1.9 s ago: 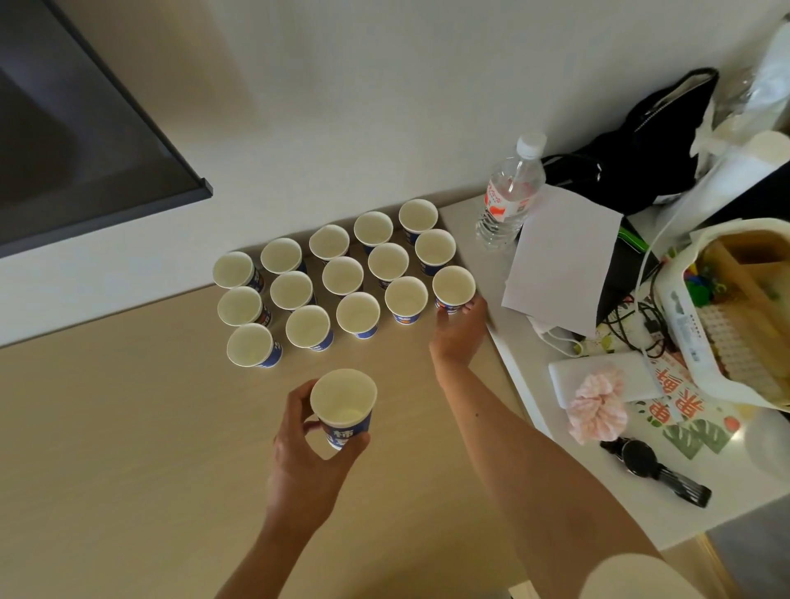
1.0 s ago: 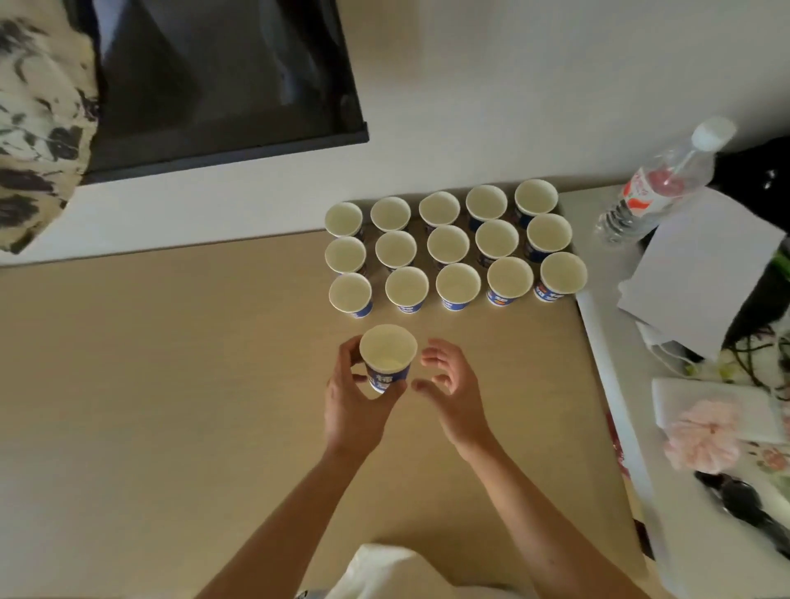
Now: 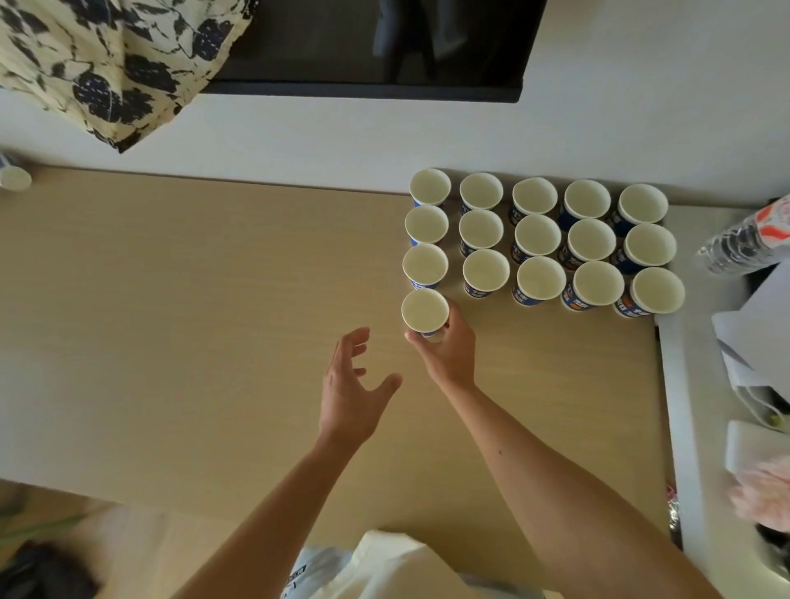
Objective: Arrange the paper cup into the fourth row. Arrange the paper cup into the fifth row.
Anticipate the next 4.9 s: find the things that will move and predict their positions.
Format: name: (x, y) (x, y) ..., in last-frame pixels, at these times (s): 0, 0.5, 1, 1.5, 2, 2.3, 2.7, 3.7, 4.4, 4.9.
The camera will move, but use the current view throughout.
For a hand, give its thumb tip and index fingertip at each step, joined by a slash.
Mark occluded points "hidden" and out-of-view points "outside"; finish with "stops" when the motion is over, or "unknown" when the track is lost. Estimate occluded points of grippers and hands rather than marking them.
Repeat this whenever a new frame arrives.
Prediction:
blue and white paper cup: (11, 174) (11, 174) (11, 174) (11, 174) (11, 174) (11, 174) (11, 174) outside outside (74, 394)
left hand: (399, 377)/(370, 333) (390, 379)/(361, 336) (248, 393)/(214, 369) outside outside outside outside outside outside outside
right hand: (406, 331)/(429, 306) (413, 338)/(442, 304) (367, 397)/(386, 361) (106, 393)/(126, 352) outside outside outside outside outside (69, 409)/(97, 385)

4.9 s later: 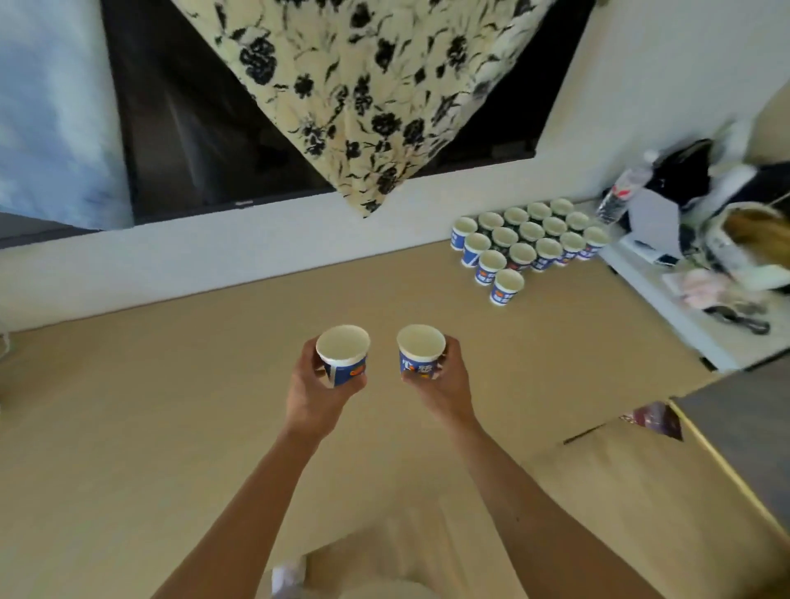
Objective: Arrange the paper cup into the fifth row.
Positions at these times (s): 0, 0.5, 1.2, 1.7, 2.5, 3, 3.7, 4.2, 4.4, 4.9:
blue and white paper cup: (420, 351) (570, 362) (592, 281) (560, 273) (545, 275) stops
blue and white paper cup: (343, 354) (506, 340) (556, 278) (564, 273) (568, 281) (568, 281) (608, 258) (583, 269) (575, 272) (571, 270)
left hand: (367, 382)/(341, 342) (526, 367)/(504, 328) (575, 295)/(550, 267) (580, 284)/(555, 263) (584, 294)/(558, 273) (583, 295)/(556, 274) (621, 277)/(595, 253) (602, 292)/(572, 273) stops
right hand: (405, 375)/(428, 342) (550, 379)/(575, 354) (579, 297)/(592, 277) (553, 292)/(558, 274) (539, 293)/(544, 279) (549, 300)/(550, 277) (617, 269)/(594, 258) (577, 283)/(583, 269) (570, 286)/(576, 272) (564, 282)/(571, 273)

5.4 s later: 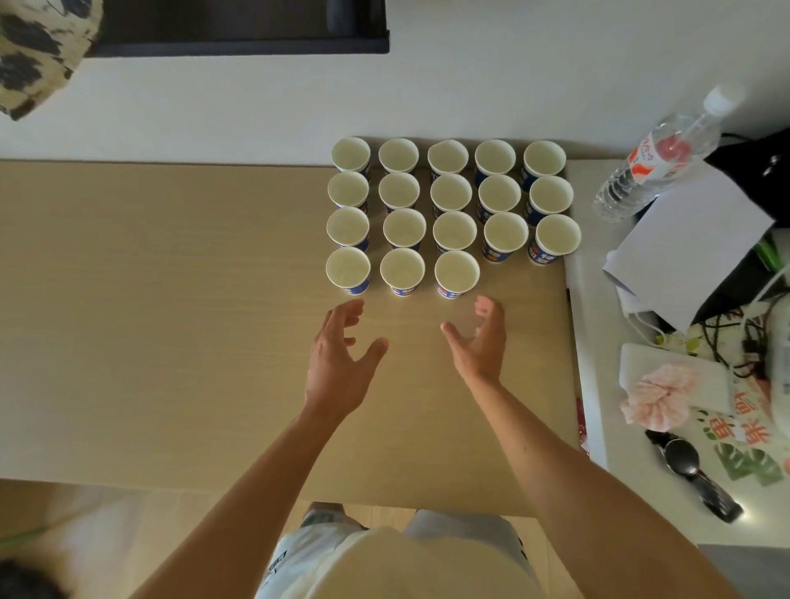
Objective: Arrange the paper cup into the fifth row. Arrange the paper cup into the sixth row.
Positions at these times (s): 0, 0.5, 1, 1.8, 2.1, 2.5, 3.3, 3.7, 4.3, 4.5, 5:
left hand: (384, 340)/(364, 303) (238, 340)/(211, 310) outside outside outside outside outside outside outside outside outside
right hand: (444, 326)/(477, 305) (304, 336)/(330, 303) outside outside outside outside outside outside outside outside outside

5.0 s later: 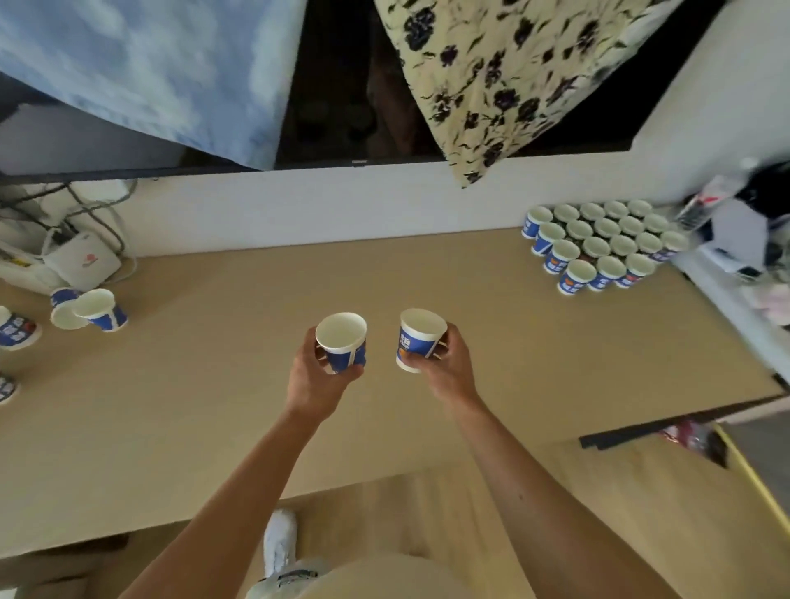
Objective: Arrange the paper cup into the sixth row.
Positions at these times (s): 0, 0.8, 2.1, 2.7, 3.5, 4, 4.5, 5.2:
blue and white paper cup: (420, 338) (694, 353) (682, 269) (666, 266) (680, 259) stops
blue and white paper cup: (343, 342) (629, 323) (696, 274) (707, 284) (720, 269) (716, 265) (689, 269) (687, 267)
left hand: (363, 371)/(342, 334) (639, 352)/(628, 313) (716, 288)/(692, 263) (731, 297)/(701, 275) (739, 282)/(717, 258) (722, 288)/(698, 266) (706, 294)/(689, 276) (696, 301)/(678, 286)
right hand: (400, 357)/(424, 326) (665, 363)/(695, 352) (670, 284)/(680, 267) (655, 281)/(661, 264) (727, 276)/(707, 264) (703, 272)/(725, 266) (684, 273)/(697, 270) (686, 294)/(701, 286)

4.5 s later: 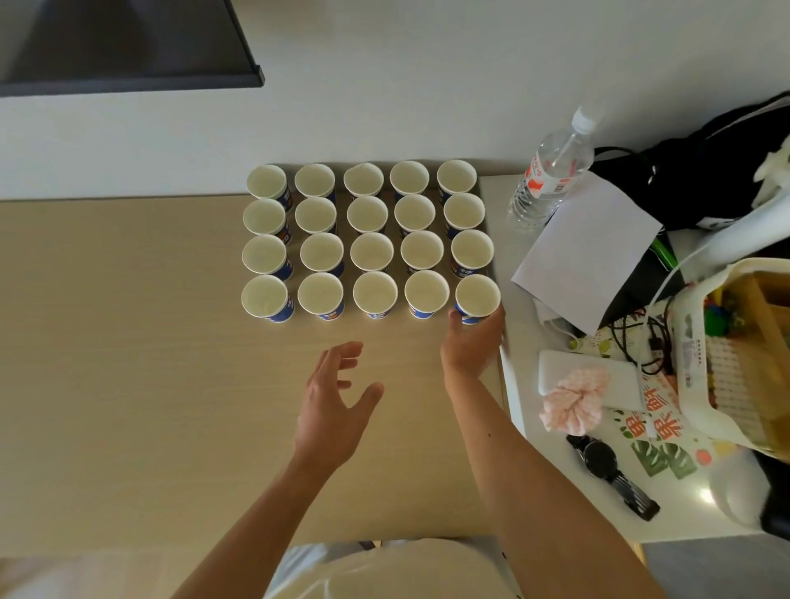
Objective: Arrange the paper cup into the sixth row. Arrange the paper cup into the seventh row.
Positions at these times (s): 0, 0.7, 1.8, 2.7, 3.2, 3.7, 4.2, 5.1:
left hand: (378, 384)/(362, 348) (353, 394)/(336, 362) outside outside outside outside outside outside
right hand: (456, 309)/(488, 303) (453, 341)/(490, 328) outside outside outside outside outside outside

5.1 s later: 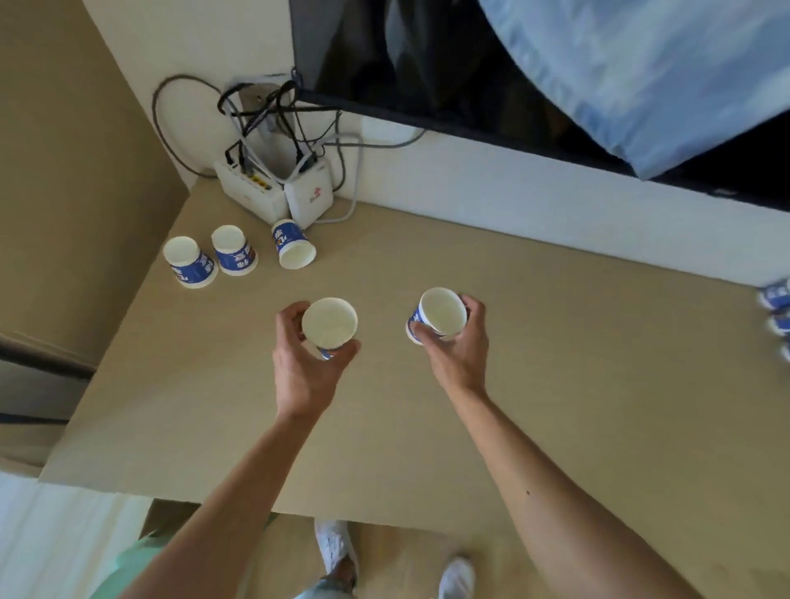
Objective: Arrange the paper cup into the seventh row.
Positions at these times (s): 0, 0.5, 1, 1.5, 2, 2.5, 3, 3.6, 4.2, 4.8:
blue and white paper cup: (437, 315) (704, 448) outside outside outside outside outside outside outside outside
blue and white paper cup: (330, 327) (591, 409) outside outside outside outside outside outside outside outside
left hand: (358, 345)/(314, 310) (638, 451)/(610, 395) outside outside outside outside outside outside outside outside
right hand: (415, 324)/(452, 301) (665, 448)/(719, 435) outside outside outside outside outside outside outside outside

